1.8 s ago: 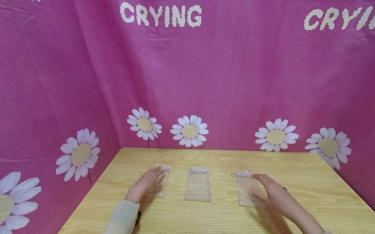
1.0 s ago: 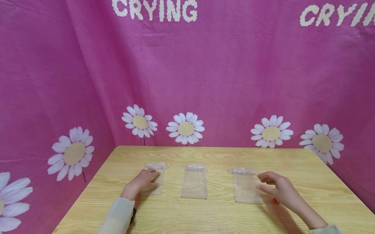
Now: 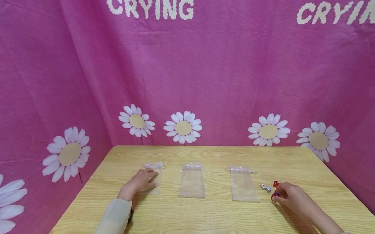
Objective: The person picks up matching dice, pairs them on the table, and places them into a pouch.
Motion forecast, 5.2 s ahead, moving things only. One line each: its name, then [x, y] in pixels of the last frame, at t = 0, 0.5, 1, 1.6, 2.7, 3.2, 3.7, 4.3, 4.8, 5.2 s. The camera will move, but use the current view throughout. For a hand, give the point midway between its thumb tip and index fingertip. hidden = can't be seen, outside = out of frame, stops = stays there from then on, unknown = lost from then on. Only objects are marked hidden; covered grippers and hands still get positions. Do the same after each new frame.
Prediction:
red die: [274, 197] [274, 197] [273, 192] [272, 186] [228, 188] [215, 199] [209, 219] outside stops
right hand: [272, 194] [271, 196] [268, 193] [269, 184] [227, 186] [215, 198] [208, 217] [211, 231] [212, 231] [211, 224]

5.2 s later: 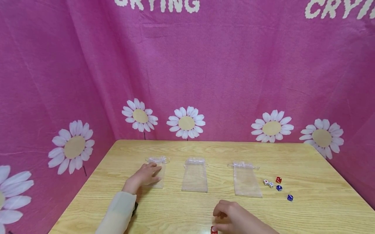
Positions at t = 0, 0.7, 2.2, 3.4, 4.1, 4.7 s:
red die: [278, 180] [278, 180] [278, 180] [279, 179] [281, 177] [279, 172]
right hand: [214, 218] [233, 192] [274, 172] [276, 178] [276, 176] [274, 170]

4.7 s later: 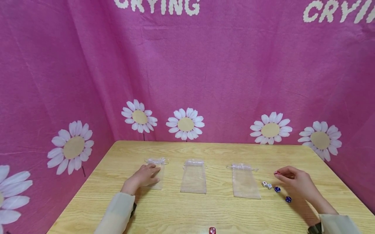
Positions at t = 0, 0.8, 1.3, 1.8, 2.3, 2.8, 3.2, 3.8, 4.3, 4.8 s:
red die: [278, 174] [248, 174] [235, 180] [229, 201] [227, 220] [224, 229] stops
sheer drawstring pouch: [153, 174] [153, 174] [153, 174] [153, 174] [153, 174] [153, 174] [153, 174] [154, 174] [159, 172] [174, 172]
left hand: [163, 171] [163, 171] [163, 171] [163, 171] [165, 170] [163, 171] [162, 172] [162, 172] [167, 169] [182, 170]
right hand: [273, 171] [246, 173] [234, 179] [228, 199] [224, 219] [223, 228] [221, 227] [223, 218] [222, 209] [219, 197]

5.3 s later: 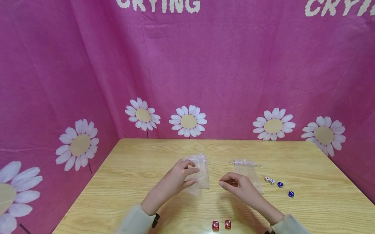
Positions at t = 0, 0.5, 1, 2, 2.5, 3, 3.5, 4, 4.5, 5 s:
sheer drawstring pouch: [193, 175] [201, 179] [206, 185] [199, 188] [192, 191] [185, 193] [186, 199] [188, 201] [191, 198] [192, 197]
left hand: [201, 173] [209, 179] [214, 181] [192, 165] [184, 176] [179, 184] [179, 193] [181, 196] [183, 195] [184, 194]
right hand: [220, 180] [217, 170] [213, 170] [207, 177] [200, 183] [201, 182] [199, 191] [198, 193] [210, 182] [224, 186]

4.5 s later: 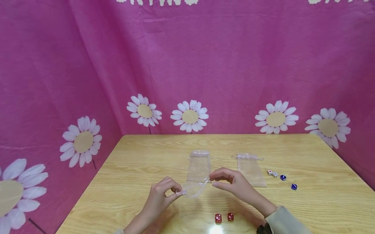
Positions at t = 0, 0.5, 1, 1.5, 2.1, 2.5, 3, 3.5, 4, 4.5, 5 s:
red die: [230, 217] [230, 217] [230, 217] [230, 216] [228, 190] [220, 185] [203, 189] [203, 190] [194, 190] [186, 190] [185, 190]
left hand: [185, 189] [186, 189] [187, 188] [187, 188] [188, 188] [190, 188] [192, 188] [193, 187] [192, 185] [189, 182] [188, 182]
right hand: [212, 177] [226, 181] [228, 207] [228, 214] [227, 187] [221, 183] [204, 187] [203, 187] [207, 181] [220, 177] [216, 201]

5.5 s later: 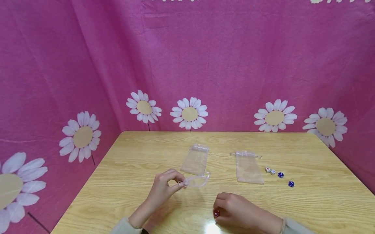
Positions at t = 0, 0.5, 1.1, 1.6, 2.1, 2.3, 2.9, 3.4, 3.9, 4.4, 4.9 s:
red die: [217, 213] [217, 203] [211, 184] [209, 186] [200, 190] [196, 191] [198, 196] [198, 196] stops
red die: [185, 186] [186, 189] [192, 193] [191, 194] [192, 194] [193, 194] [194, 199] [194, 199] [194, 199] [194, 198] [194, 194]
sheer drawstring pouch: [194, 183] [196, 185] [199, 189] [200, 190] [201, 190] [201, 189] [195, 192] [194, 192] [193, 191] [192, 188] [193, 184]
left hand: [188, 180] [189, 181] [194, 183] [197, 185] [196, 184] [195, 183] [187, 177] [185, 185] [181, 181] [175, 179] [170, 172]
right hand: [216, 212] [216, 201] [211, 181] [209, 183] [210, 182] [213, 178] [212, 177] [209, 173] [210, 175] [214, 170] [218, 166]

